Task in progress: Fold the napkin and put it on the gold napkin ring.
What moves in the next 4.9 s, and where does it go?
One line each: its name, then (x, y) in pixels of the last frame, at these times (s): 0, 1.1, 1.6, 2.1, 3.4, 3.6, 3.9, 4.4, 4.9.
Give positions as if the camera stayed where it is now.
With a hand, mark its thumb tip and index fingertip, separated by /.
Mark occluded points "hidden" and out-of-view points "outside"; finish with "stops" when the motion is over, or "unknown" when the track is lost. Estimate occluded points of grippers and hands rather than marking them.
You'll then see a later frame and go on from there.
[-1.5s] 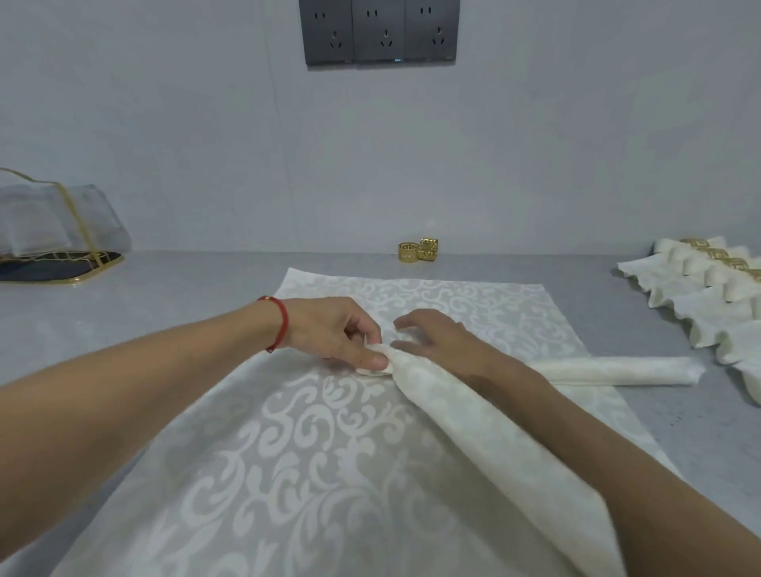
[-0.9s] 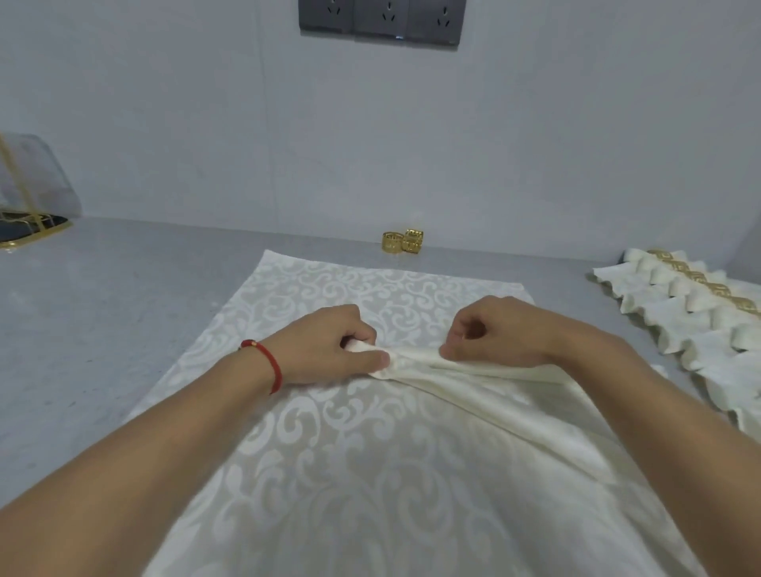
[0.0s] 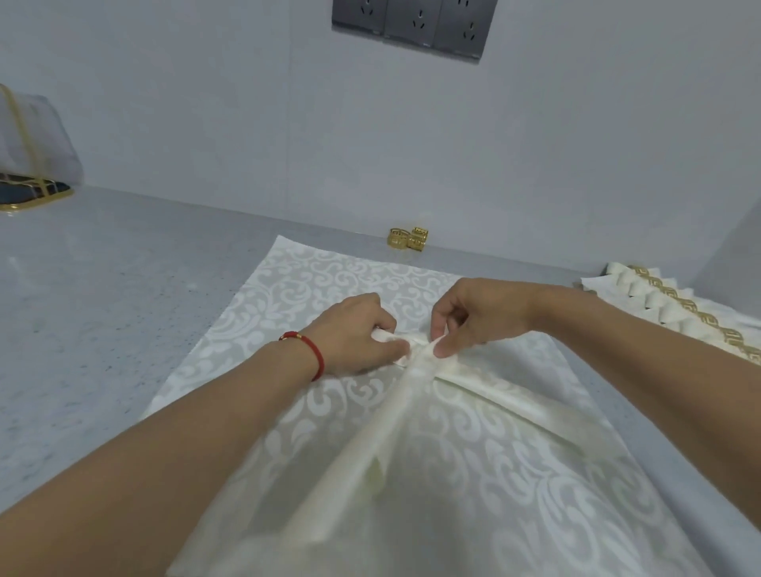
cream damask napkin: (419, 359) (416, 347) (412, 343) (416, 337) (396, 292) (395, 291) (391, 281) (376, 269) (390, 277)
gold napkin ring: (417, 238) (417, 238) (417, 238) (417, 238) (414, 235) (428, 238) (508, 275) (532, 296) (506, 301)
left hand: (409, 342)/(372, 346) (402, 344)/(379, 339) (413, 349)/(401, 328) (412, 343)/(400, 327) (371, 279)/(379, 269) (370, 278)/(381, 270) (372, 286)/(375, 277) (358, 286)/(351, 283) (376, 293)/(361, 289)
right hand: (433, 351)/(438, 346) (428, 312)/(428, 307) (415, 339)/(404, 331) (425, 334)/(414, 326) (413, 245)/(407, 246) (429, 239)/(430, 233) (511, 280)/(522, 258) (531, 296)/(540, 280) (505, 308)/(509, 279)

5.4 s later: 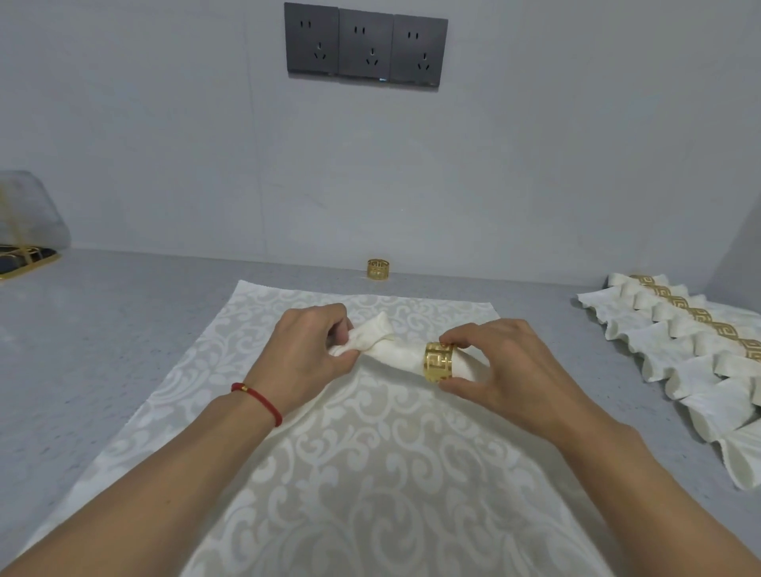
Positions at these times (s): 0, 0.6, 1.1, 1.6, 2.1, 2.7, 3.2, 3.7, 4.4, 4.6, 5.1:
cream damask napkin: (369, 335) (392, 351) (392, 336) (408, 350) (403, 358) (403, 355) (417, 324) (406, 332) (412, 328) (441, 314) (636, 353)
gold napkin ring: (438, 362) (416, 356) (420, 336) (436, 350) (433, 354) (411, 348) (394, 330) (419, 330) (421, 327) (448, 311) (659, 355)
left hand: (354, 350)/(339, 349) (376, 367)/(363, 363) (382, 352)/(359, 353) (388, 365)/(377, 361) (422, 395)/(413, 329) (418, 346)/(422, 329) (401, 333)/(405, 312) (388, 326)/(391, 288) (395, 329)/(404, 305) (416, 316)/(425, 292) (603, 357)/(592, 327)
right hand: (440, 381)/(438, 339) (413, 372)/(426, 337) (430, 338)/(424, 343) (440, 341)/(437, 338) (429, 348)/(432, 346) (425, 344)/(425, 341) (445, 320)/(447, 316) (444, 321)/(458, 340) (436, 380)/(447, 336) (468, 303)/(477, 326) (675, 355)/(662, 333)

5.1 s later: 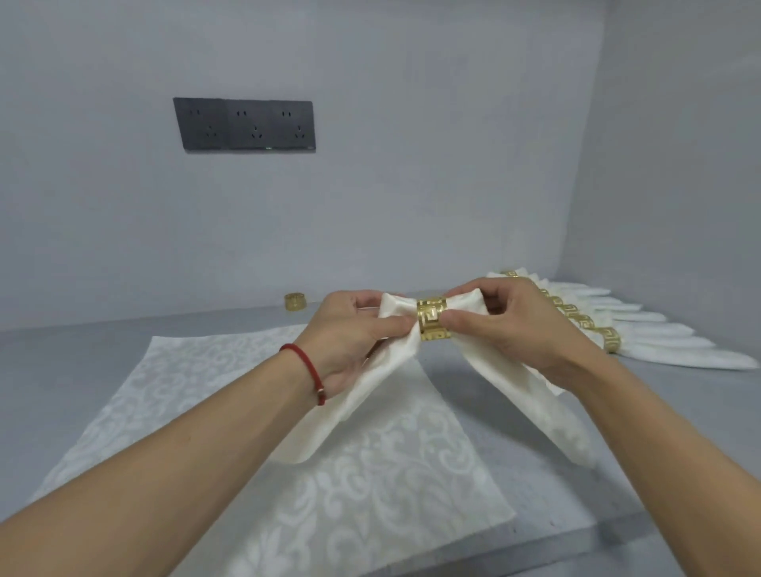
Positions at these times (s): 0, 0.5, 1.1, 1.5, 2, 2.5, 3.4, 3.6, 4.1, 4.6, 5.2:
cream damask napkin: (428, 321) (604, 358) (621, 364) (616, 360) (624, 360) stops
gold napkin ring: (433, 319) (620, 353) (633, 359) (626, 353) (631, 354) (631, 354) (631, 354) (631, 354) hidden hidden hidden
cream damask napkin: (279, 428) (279, 428) (279, 428) (279, 428) (279, 428) (282, 418) (272, 447) (245, 465) (290, 461) (314, 415) (317, 416)
left hand: (413, 328)/(411, 311) (593, 365)/(592, 355) (604, 349)/(594, 338) (596, 341)/(584, 331) (459, 352)/(465, 340) (342, 429)/(345, 393) outside/(256, 540) outside (220, 387)/(193, 422) (265, 356)/(259, 345) (303, 360)/(306, 343)
right hand: (439, 317)/(439, 305) (627, 329)/(643, 358) (644, 350)/(667, 366) (651, 343)/(662, 345) (576, 344)/(568, 340) (376, 397)/(384, 396) outside/(338, 518) outside/(327, 548) (351, 386)/(370, 402) (344, 341)/(353, 339) (318, 360)/(329, 364)

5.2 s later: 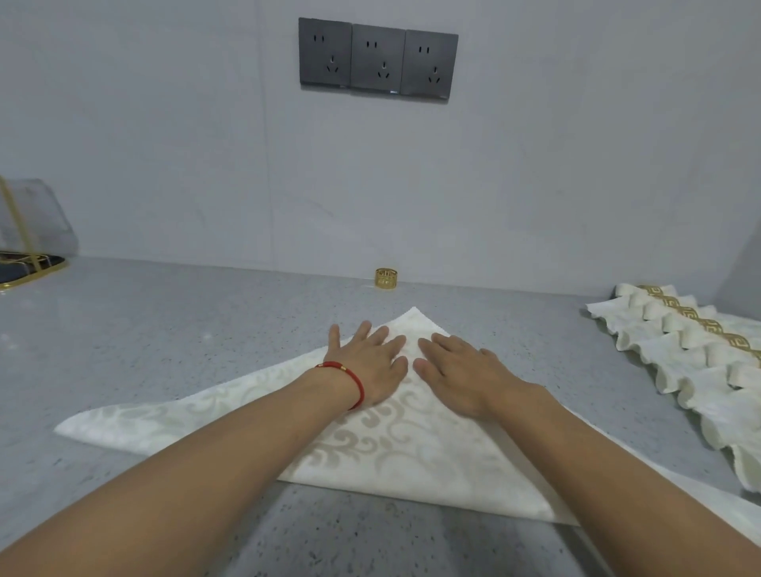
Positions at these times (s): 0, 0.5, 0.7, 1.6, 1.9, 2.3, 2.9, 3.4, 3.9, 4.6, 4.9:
cream damask napkin: (407, 422) (407, 450) (406, 458) (394, 453) (392, 456) (393, 457) (397, 460) (399, 452) (402, 453) (403, 460) (405, 459)
left hand: (400, 353)/(402, 332) (399, 375)/(396, 346) (394, 381)/(391, 354) (390, 345)/(392, 348) (376, 331)/(385, 331) (396, 336)/(391, 338) (372, 344)/(390, 354) (379, 339)/(385, 349) (379, 341)/(388, 346) (366, 357)/(384, 358) (368, 354)/(380, 353)
right hand: (420, 358)/(427, 363) (423, 380)/(420, 351) (420, 384)/(418, 352) (416, 333)/(411, 338) (422, 337)/(408, 339) (426, 341)/(408, 337) (422, 348)/(403, 350) (419, 351)/(415, 355) (426, 356)/(419, 354) (427, 366)/(422, 365) (443, 367)/(433, 367)

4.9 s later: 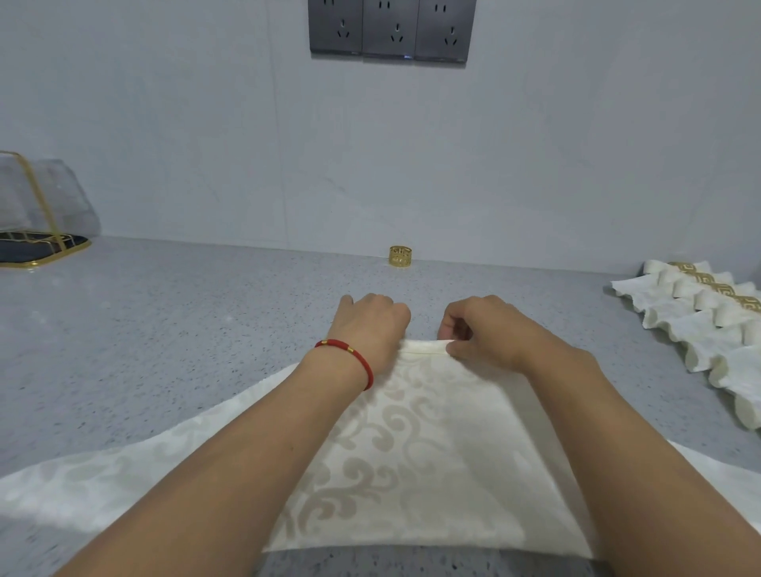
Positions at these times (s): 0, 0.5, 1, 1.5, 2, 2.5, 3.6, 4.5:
cream damask napkin: (419, 435) (423, 433) (426, 426) (423, 424) (414, 405) (414, 400) (408, 392) (405, 371)
left hand: (380, 329)/(393, 328) (376, 342)/(401, 340) (383, 336)/(396, 341) (372, 340)/(383, 346) (354, 337)/(381, 335) (348, 343)/(373, 344) (349, 342)/(358, 347) (344, 339)/(354, 341)
right hand: (457, 343)/(447, 343) (463, 345)/(451, 346) (474, 350)/(460, 350) (473, 351)/(464, 355) (468, 348)/(453, 350) (473, 354)/(455, 355) (469, 354)/(464, 362) (464, 352)/(458, 351)

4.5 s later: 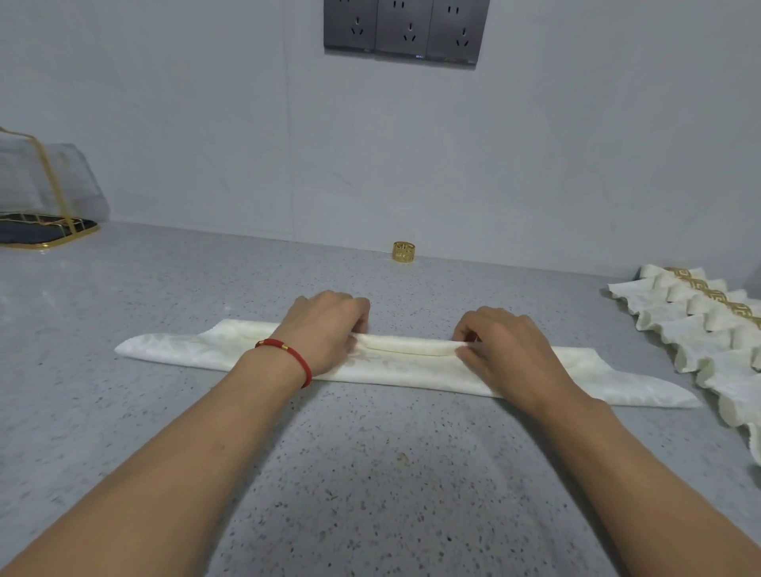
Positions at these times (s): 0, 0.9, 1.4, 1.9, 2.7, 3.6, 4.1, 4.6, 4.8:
cream damask napkin: (407, 362) (407, 353) (405, 360) (385, 361) (373, 366) (447, 376) (452, 372) (440, 379) (428, 378)
left hand: (349, 329)/(359, 330) (342, 330)/(362, 333) (342, 348)/(359, 347) (362, 350)/(361, 343) (371, 347)/(353, 346) (411, 368)/(394, 369) (412, 370)/(384, 368) (412, 370)/(385, 369) (414, 368)/(400, 370)
right hand: (463, 346)/(458, 345) (456, 339)/(454, 343) (461, 356)/(451, 354) (393, 324)/(398, 310) (376, 353)/(406, 314) (476, 345)/(479, 353) (470, 356)/(476, 348) (459, 371)/(471, 370) (440, 369)/(451, 363)

